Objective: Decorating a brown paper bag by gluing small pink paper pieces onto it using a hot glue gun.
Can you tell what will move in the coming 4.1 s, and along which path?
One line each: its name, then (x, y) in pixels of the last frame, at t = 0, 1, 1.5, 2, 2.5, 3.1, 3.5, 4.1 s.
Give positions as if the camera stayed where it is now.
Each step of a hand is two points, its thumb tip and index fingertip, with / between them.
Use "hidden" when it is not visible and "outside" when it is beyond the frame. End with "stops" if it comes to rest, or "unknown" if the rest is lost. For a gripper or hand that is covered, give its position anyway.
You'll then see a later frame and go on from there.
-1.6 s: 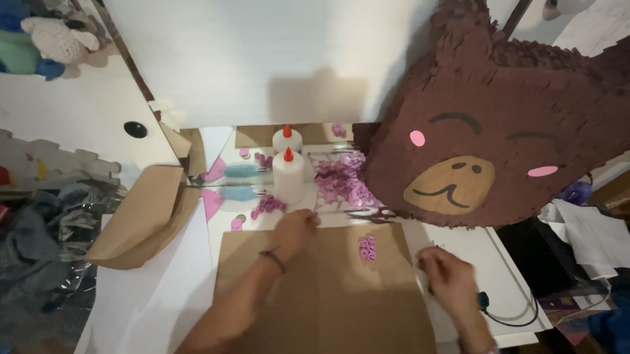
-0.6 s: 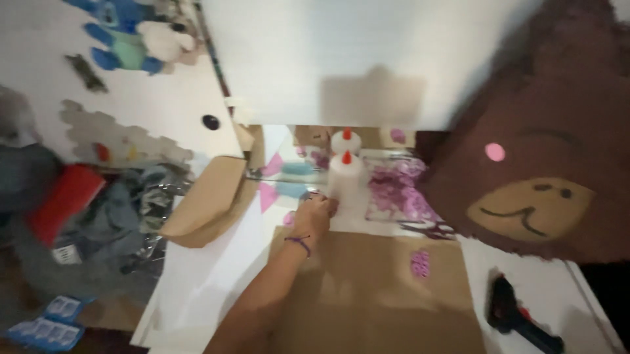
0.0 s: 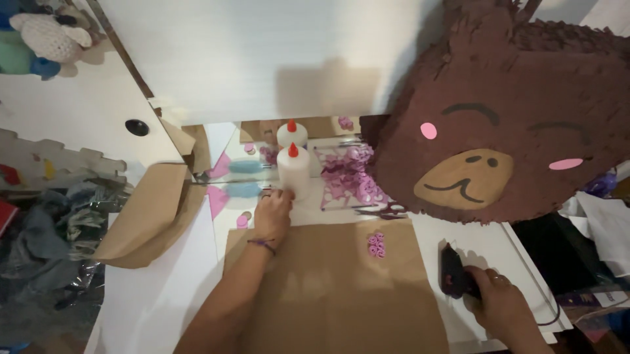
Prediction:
black hot glue gun: (457, 277) (418, 200) (413, 194) (426, 198) (430, 197) (399, 181) (367, 163) (307, 145)
left hand: (284, 206)/(291, 200) (405, 234)/(412, 229) (405, 239)/(415, 233) (407, 240)/(413, 236) (407, 242)/(411, 236) stops
right hand: (469, 302)/(468, 269) (427, 283)/(455, 279) (424, 277)/(455, 280) (423, 276)/(453, 282) (424, 276)/(454, 282) (432, 279)/(452, 273) (426, 272)/(454, 280) (428, 273)/(448, 272)

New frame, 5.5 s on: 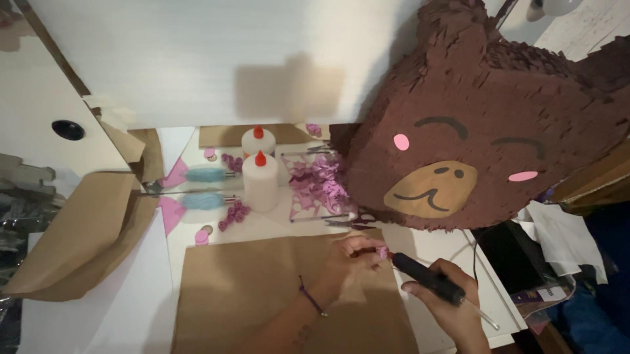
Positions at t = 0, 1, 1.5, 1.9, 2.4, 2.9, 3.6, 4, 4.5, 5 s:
black hot glue gun: (428, 278) (430, 279) (433, 279) (434, 275) (437, 277) (435, 277) (435, 277) (438, 285) (438, 283) (448, 315)
right hand: (405, 284)/(431, 288) (405, 287)/(433, 288) (408, 284)/(436, 287) (407, 280)/(437, 284) (411, 283)/(435, 277) (410, 282)/(436, 275) (411, 280)/(438, 278) (418, 289)/(443, 282) (440, 304)/(449, 270) (390, 263)/(400, 235)

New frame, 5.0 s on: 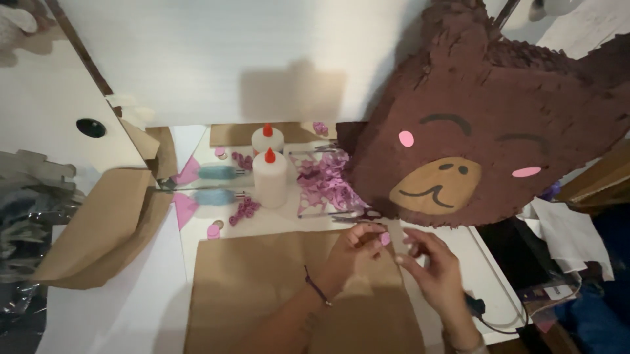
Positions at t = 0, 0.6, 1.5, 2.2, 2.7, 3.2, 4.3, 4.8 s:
small pink paper flower: (385, 238) (374, 230) (363, 251) (363, 253) (362, 252) (363, 253) (363, 253) hidden
left hand: (384, 240)/(385, 233) (368, 229)/(364, 217) (359, 269)/(361, 238) (357, 270)/(357, 240) (354, 268)/(356, 241) (360, 270)/(359, 241) (359, 266)/(360, 244) (324, 219)/(315, 222)
right hand: (396, 258)/(406, 231) (370, 241)/(376, 223) (367, 255)/(365, 246) (368, 251)/(363, 246) (371, 251)/(364, 249) (372, 257)/(368, 245) (369, 255)/(363, 249) (373, 262)/(369, 245)

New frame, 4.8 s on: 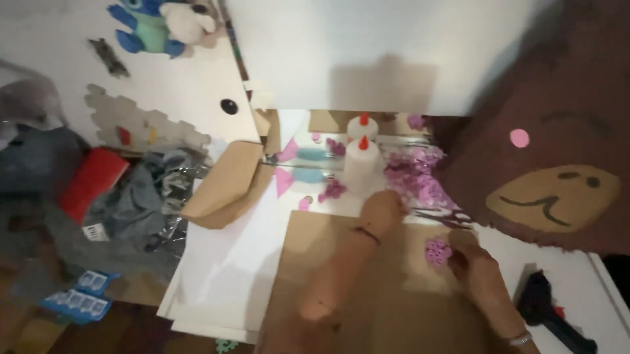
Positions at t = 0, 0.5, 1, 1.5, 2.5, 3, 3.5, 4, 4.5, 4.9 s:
black hot glue gun: (542, 310) (542, 310) (531, 301) (556, 290) (509, 287) (510, 284) (511, 283) (513, 286) (509, 285) (515, 280)
left hand: (405, 210)/(396, 210) (323, 191)/(322, 187) (374, 193)/(382, 185) (460, 254)/(462, 245) (466, 255)/(471, 248) stops
right hand: (453, 262)/(452, 244) (544, 350)/(580, 300) (536, 323)/(551, 295) (560, 313)/(560, 279) (480, 296)/(519, 306) (490, 299)/(504, 286) (485, 294)/(509, 298) (484, 293)/(517, 305) (480, 292)/(519, 304) (485, 286)/(515, 299)

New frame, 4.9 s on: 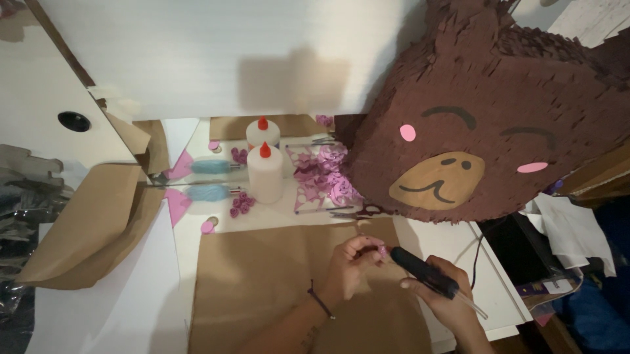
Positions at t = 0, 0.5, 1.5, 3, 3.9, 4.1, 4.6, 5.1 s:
black hot glue gun: (424, 272) (426, 276) (425, 280) (440, 269) (456, 288) stops
small pink paper flower: (381, 250) (382, 248) (382, 247) (381, 246) (402, 244) (393, 255) (371, 251) (368, 252)
left hand: (381, 252)/(383, 246) (381, 251)/(383, 244) (382, 250)/(384, 243) (379, 249)/(379, 239) (347, 230)/(343, 220) (338, 228)/(330, 223) stops
right hand: (401, 281)/(426, 287) (403, 284)/(435, 288) (403, 291)/(437, 290) (438, 283)/(440, 243) (401, 252)/(402, 243) (391, 260)/(390, 248) (375, 256)/(375, 246) (375, 259)/(375, 251)

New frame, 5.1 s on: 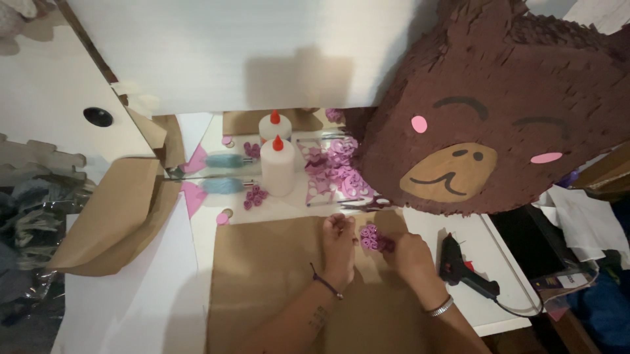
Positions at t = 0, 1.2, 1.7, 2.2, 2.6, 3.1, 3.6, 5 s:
black hot glue gun: (460, 270) (460, 270) (460, 270) (460, 270) (460, 270) (460, 270) (460, 270) (480, 266)
left hand: (351, 218)/(342, 218) (353, 226)/(344, 221) (352, 230)/(343, 222) (373, 250)/(376, 231) (377, 249)/(376, 229) (376, 248)/(372, 230) (364, 224)/(351, 203) (377, 220)/(382, 217)
right hand: (387, 252)/(386, 243) (384, 250)/(381, 243) (382, 248)/(383, 242) (388, 250)/(387, 239) (384, 247)/(379, 233) (375, 245)/(368, 224) (378, 255)/(376, 222) (451, 274)/(465, 258)

